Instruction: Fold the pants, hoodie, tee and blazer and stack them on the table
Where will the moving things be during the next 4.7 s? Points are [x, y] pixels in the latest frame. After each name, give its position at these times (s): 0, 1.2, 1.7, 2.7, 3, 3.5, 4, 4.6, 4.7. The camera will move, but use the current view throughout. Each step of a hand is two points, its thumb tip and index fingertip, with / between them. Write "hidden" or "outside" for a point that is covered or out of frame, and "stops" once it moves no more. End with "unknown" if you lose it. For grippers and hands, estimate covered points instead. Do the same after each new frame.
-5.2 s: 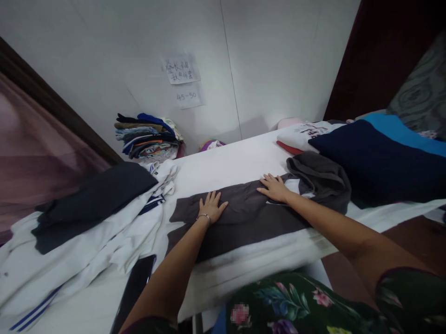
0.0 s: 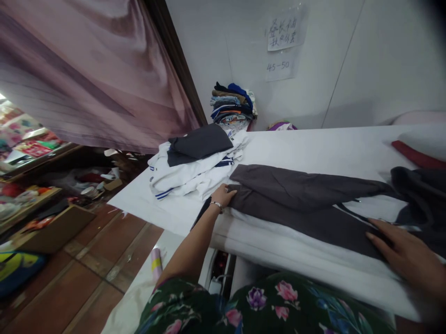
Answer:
dark gray and white hoodie: [324, 204] [314, 202] [308, 199] [314, 200] [318, 200] [328, 200] [322, 201] [325, 205] [324, 205]
left hand: [235, 190]/[228, 188] [258, 191]/[255, 179] [259, 194]/[257, 182] [298, 189]/[296, 186] [321, 179]/[316, 183] [361, 170]/[358, 163] [326, 182]/[322, 184] [329, 197]/[331, 187] [330, 197]/[334, 187]

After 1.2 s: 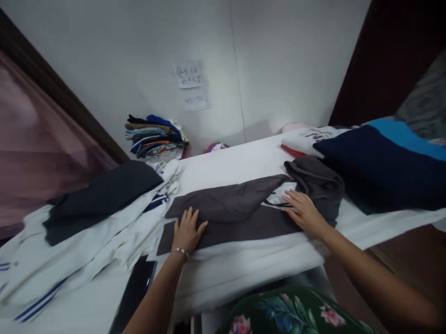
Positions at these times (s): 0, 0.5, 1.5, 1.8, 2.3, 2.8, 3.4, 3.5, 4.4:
left hand: [201, 222]/[196, 210] [205, 225]/[200, 213] [233, 205]/[233, 202] [246, 189]/[246, 194] [260, 177]/[259, 171] [248, 192]/[248, 193] [255, 203]/[253, 194] [255, 202]/[256, 193] [268, 200]/[265, 196]
right hand: [288, 208]/[281, 198] [310, 177]/[309, 173] [304, 200]/[298, 198] [310, 212]/[304, 207] [308, 217]/[302, 208] [294, 224]/[289, 205] [269, 197]/[268, 191] [262, 203]/[262, 193] [264, 201]/[261, 197]

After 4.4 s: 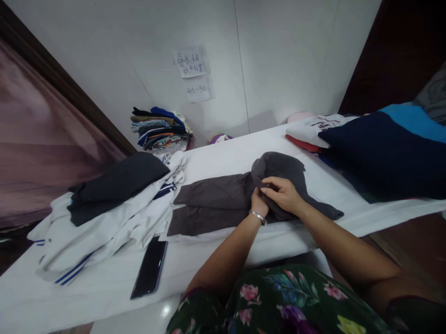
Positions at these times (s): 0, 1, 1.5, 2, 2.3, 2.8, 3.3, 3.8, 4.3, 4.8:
dark gray and white hoodie: [254, 197] [247, 199] [245, 198] [245, 196] [243, 196] [243, 196] [246, 198] [251, 196] [284, 190] [281, 193]
left hand: [268, 188]/[266, 185] [238, 189]/[235, 180] [232, 190]/[234, 187] [227, 191]/[230, 187] [227, 191]/[229, 187] [226, 192]/[228, 188] [230, 196]/[231, 191] [232, 197]/[232, 186] [265, 195]/[264, 190] [273, 174]/[264, 175]
right hand: [264, 188]/[261, 184] [299, 211]/[294, 199] [319, 198]/[314, 193] [320, 214]/[313, 202] [315, 208]/[307, 202] [322, 215]/[309, 208] [304, 183]/[303, 178] [292, 182]/[290, 175] [326, 177]/[331, 167] [279, 180]/[273, 172]

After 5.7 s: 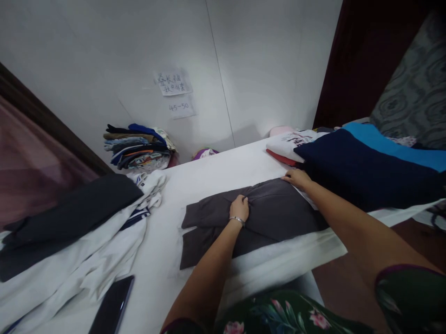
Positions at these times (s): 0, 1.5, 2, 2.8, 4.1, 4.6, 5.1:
left hand: [245, 198]/[247, 199] [272, 206]/[265, 194] [292, 227]/[291, 217] [288, 229]/[287, 222] [271, 211]/[261, 197] [266, 198]/[254, 192] [256, 193]/[253, 193]
right hand: [280, 176]/[285, 178] [329, 195]/[321, 188] [347, 226]/[337, 217] [333, 220]/[325, 208] [279, 188]/[281, 179] [281, 189]/[283, 180] [268, 195]/[269, 185]

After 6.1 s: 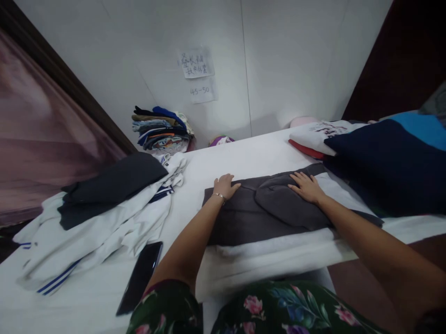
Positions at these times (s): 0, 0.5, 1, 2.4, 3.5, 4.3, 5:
left hand: [239, 184]/[233, 177] [240, 192]/[234, 185] [283, 209]/[279, 190] unknown
right hand: [290, 185]/[290, 176] [266, 185]/[267, 181] [288, 182]/[283, 176] [370, 221]/[361, 209] [371, 226]/[361, 211] [359, 219]/[354, 202] [316, 183]/[318, 173]

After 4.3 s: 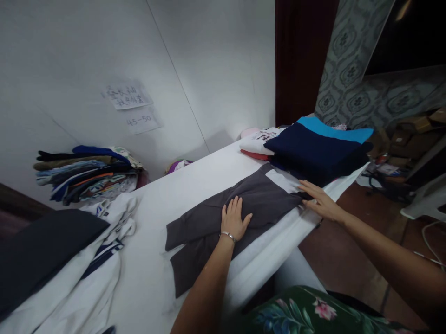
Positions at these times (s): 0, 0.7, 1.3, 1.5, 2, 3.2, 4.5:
left hand: [249, 214]/[242, 199] [250, 215]/[242, 199] [251, 224]/[243, 207] [223, 248]/[219, 237] [175, 242]/[171, 248] [180, 245]/[168, 254] [171, 249]/[164, 255]
right hand: [303, 200]/[296, 188] [268, 182]/[268, 173] [262, 180]/[264, 173] [263, 180]/[265, 173] unknown

